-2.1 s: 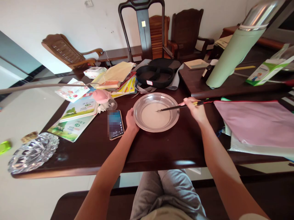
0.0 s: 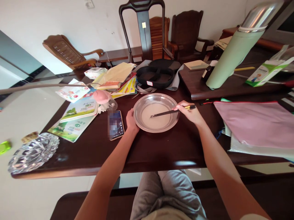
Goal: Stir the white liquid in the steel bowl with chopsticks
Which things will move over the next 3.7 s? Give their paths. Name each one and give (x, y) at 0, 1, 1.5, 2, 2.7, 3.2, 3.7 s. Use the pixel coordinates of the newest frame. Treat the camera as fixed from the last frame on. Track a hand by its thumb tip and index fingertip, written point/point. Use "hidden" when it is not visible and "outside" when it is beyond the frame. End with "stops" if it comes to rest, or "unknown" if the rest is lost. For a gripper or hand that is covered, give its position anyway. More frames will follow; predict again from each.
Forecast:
pair of black chopsticks: (173, 112) (176, 108) (181, 107) (185, 108) (174, 110) (174, 109) (178, 108)
right hand: (177, 106)/(175, 110) (179, 103)/(177, 107) (184, 100)/(180, 107) (187, 99)/(184, 107) (179, 104)/(176, 109) (178, 103)/(176, 108) (182, 101)/(179, 107)

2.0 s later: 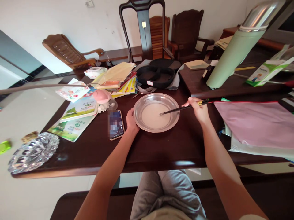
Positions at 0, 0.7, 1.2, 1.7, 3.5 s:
pair of black chopsticks: (185, 108) (174, 110) (174, 109) (178, 108) (184, 108)
right hand: (187, 98)/(184, 107) (179, 103)/(176, 109) (178, 103)/(176, 108) (182, 101)/(179, 107) (186, 99)/(183, 107)

